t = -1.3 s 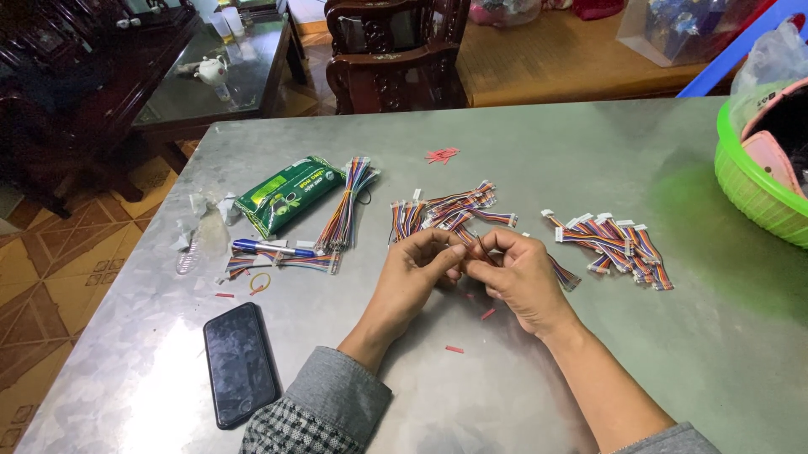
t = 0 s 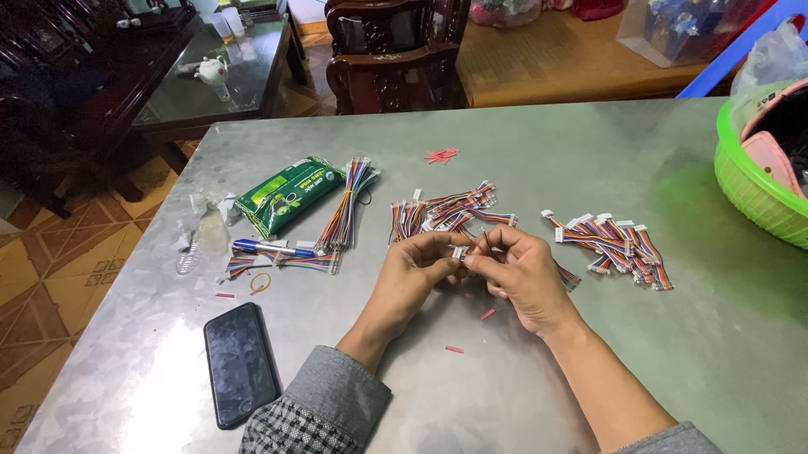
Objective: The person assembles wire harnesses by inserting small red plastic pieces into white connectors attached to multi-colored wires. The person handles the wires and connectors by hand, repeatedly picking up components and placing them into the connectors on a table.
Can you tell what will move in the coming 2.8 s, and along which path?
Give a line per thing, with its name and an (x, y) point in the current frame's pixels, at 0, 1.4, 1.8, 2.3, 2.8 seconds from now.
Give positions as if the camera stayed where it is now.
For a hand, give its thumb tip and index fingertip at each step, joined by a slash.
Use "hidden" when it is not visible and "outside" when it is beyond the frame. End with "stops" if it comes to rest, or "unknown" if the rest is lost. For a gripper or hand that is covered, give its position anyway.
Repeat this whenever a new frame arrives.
left hand: (459, 263)/(465, 241) (457, 261)/(465, 240) (462, 248)/(464, 242) (464, 247)/(466, 246) (459, 255)/(469, 243)

